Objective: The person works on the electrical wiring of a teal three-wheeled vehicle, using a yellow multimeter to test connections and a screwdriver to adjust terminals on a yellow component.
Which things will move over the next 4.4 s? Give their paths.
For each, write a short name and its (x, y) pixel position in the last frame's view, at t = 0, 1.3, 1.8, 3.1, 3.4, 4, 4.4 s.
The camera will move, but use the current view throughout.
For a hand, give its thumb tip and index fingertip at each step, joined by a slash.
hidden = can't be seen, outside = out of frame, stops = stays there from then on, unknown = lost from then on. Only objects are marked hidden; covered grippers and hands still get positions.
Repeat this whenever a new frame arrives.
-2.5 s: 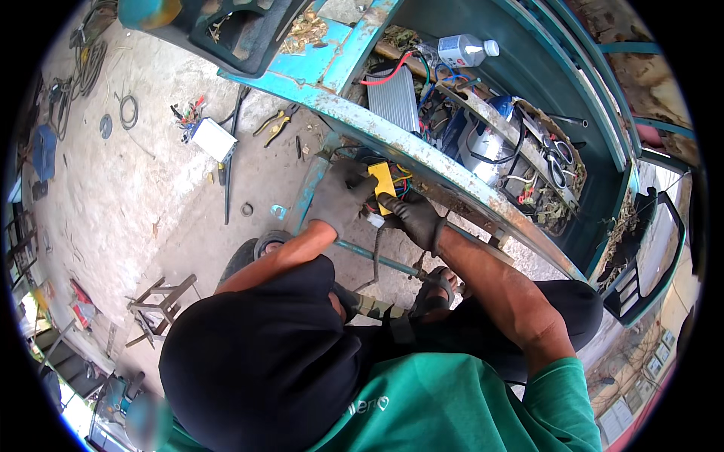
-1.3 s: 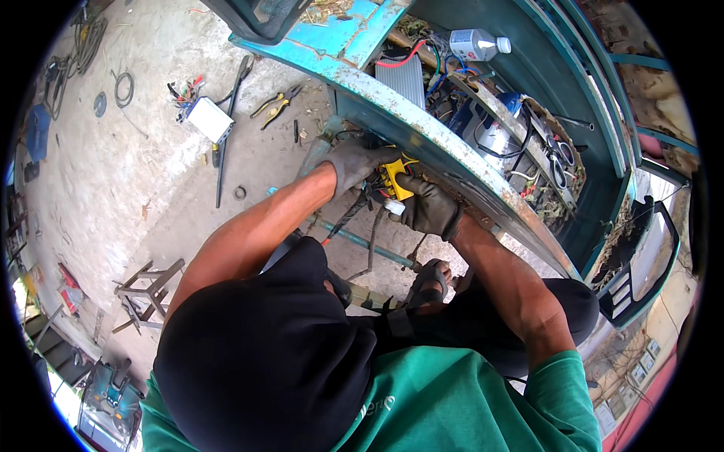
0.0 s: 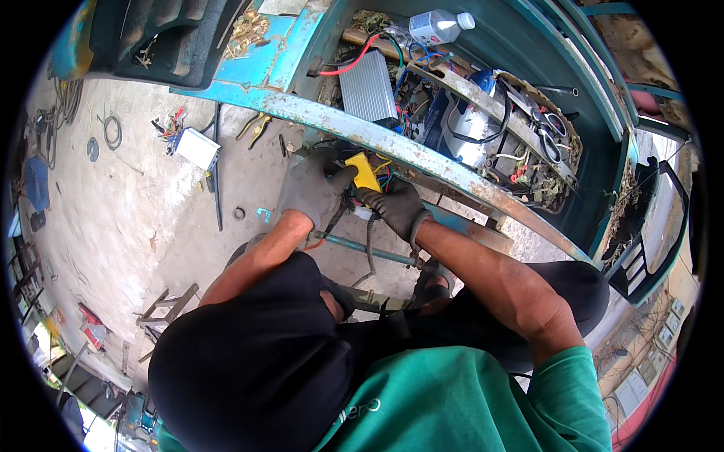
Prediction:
yellow rectangular terminal cover: (364, 174) (330, 166) (348, 188) (360, 176) (361, 178) (366, 179) (369, 179)
left hand: (353, 170)/(340, 160) (303, 177)/(320, 180) (335, 203)/(340, 214) (362, 195)/(361, 216) (344, 162)/(340, 176) (356, 153)/(361, 165) (362, 156)/(363, 166)
right hand: (358, 192)/(362, 189) (360, 195)/(353, 190) (365, 190)/(358, 188) (361, 185)/(359, 192) (360, 182)/(358, 192) (369, 182)/(358, 184) (370, 183)/(360, 185)

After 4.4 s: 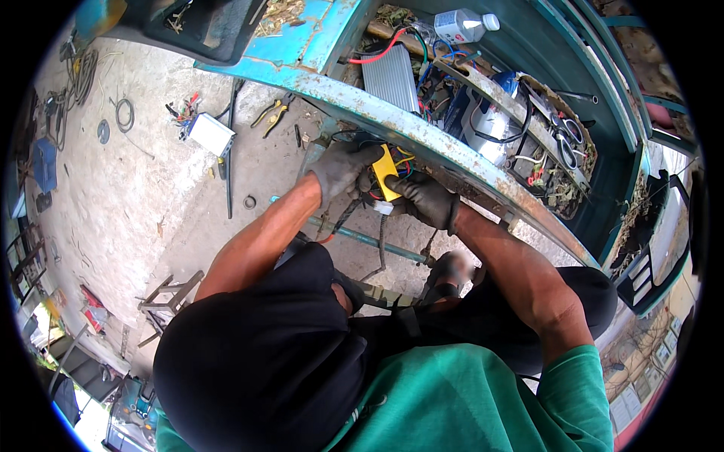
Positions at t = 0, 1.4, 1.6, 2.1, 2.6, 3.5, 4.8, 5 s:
yellow rectangular terminal cover: (387, 173) (419, 188) (427, 192) (423, 190) (432, 190) (423, 191) (394, 173) (389, 168)
small silver screw: hidden hidden hidden hidden hidden hidden (235, 134) (259, 156)
left hand: (381, 148)/(381, 159) (280, 163)/(283, 167) (296, 168)/(299, 173) (302, 164)/(306, 168) (305, 160)/(310, 166) (300, 159)/(301, 161) (237, 143)/(228, 130) (264, 168)/(250, 155)
right hand: (387, 177)/(377, 179) (415, 197)/(413, 200) (422, 201)/(418, 203) (422, 184)/(416, 192) (428, 194)/(424, 192) (424, 190)/(415, 193) (395, 169)/(388, 174) (387, 167)/(382, 170)

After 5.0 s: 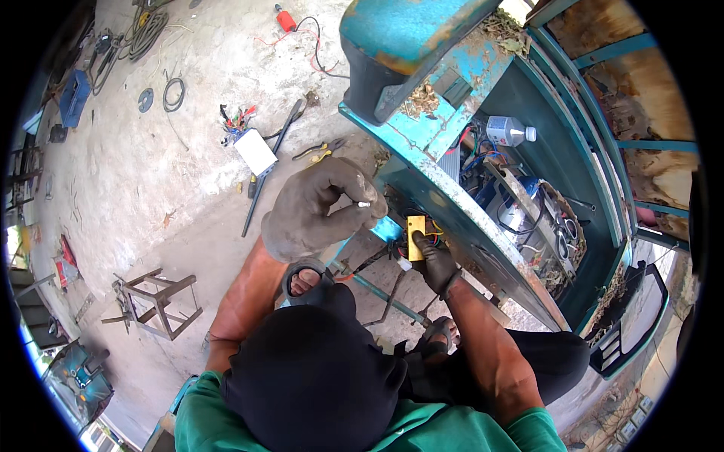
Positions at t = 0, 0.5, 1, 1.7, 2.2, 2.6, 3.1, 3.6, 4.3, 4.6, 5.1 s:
yellow rectangular terminal cover: (416, 236) (411, 236) (410, 235) (415, 239) (420, 248) (409, 277) (397, 294) (395, 281) stops
small silver screw: (364, 205) (380, 216) (386, 223) hidden hidden hidden hidden hidden hidden hidden hidden
left hand: (364, 215)/(359, 201) (380, 222)/(379, 213) (387, 229)/(381, 222) (388, 232)/(383, 227) (388, 237)/(382, 231) (390, 270)/(390, 263) (394, 273)/(397, 267) (392, 269)/(396, 260) (395, 229)/(397, 222) (398, 225)/(398, 221) (403, 227)/(403, 221)
right hand: (416, 235)/(409, 236) (412, 234)/(405, 238) (404, 242)/(403, 241) (420, 258)/(423, 264) (424, 271)/(425, 275) (421, 291)/(424, 281) (404, 281)/(404, 279) (408, 269)/(401, 268) (416, 261)/(410, 264) (418, 262)/(417, 270) (412, 262)/(416, 261)

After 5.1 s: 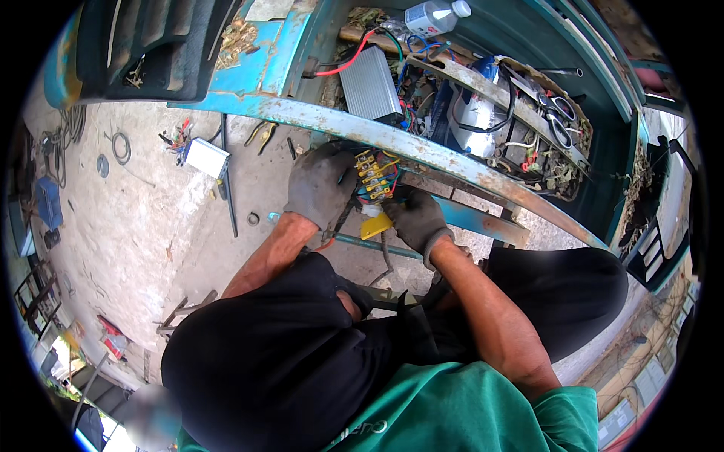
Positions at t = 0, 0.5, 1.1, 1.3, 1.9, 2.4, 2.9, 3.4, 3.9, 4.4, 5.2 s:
yellow rectangular terminal cover: (377, 225) (376, 225) (376, 224) (376, 224) (376, 225) (377, 224) (378, 224) (378, 224) (384, 224) (383, 174) (375, 177)
left hand: (352, 170)/(351, 164) (355, 171)/(355, 163) (358, 170)/(354, 164) (355, 170)/(350, 166) (356, 170)/(351, 166) (360, 167)/(352, 167) (361, 166)/(354, 164) (360, 166)/(353, 165) (334, 167)/(336, 165) (338, 169)/(342, 167) (344, 185)/(351, 175)
right hand: (385, 202)/(395, 198) (383, 201)/(392, 200) (384, 201)/(391, 197) (384, 201)/(391, 196) (384, 201)/(391, 196) (385, 201)/(393, 195) (386, 201)/(394, 200) (385, 201)/(393, 199) (400, 208)/(400, 202) (393, 186)/(396, 179) (386, 185)/(394, 184)

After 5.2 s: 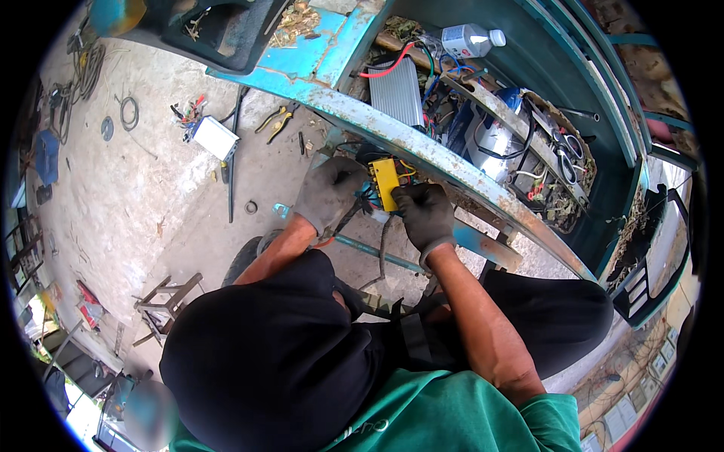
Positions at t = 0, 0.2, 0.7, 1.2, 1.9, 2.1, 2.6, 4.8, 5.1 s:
left hand: (355, 187)/(363, 178) (366, 182)/(365, 175) (369, 184)/(367, 178) (372, 193)/(368, 183) (369, 185)/(367, 177) (369, 186)/(367, 177) (370, 203)/(369, 196) (369, 175)/(371, 165) (367, 174)/(367, 168)
right hand: (396, 193)/(403, 194) (394, 197)/(406, 196) (396, 199)/(404, 183) (391, 199)/(395, 184) (394, 198)/(407, 198) (391, 194)/(412, 182) (381, 183)/(388, 175) (379, 179)/(381, 178) (379, 178)/(381, 179)

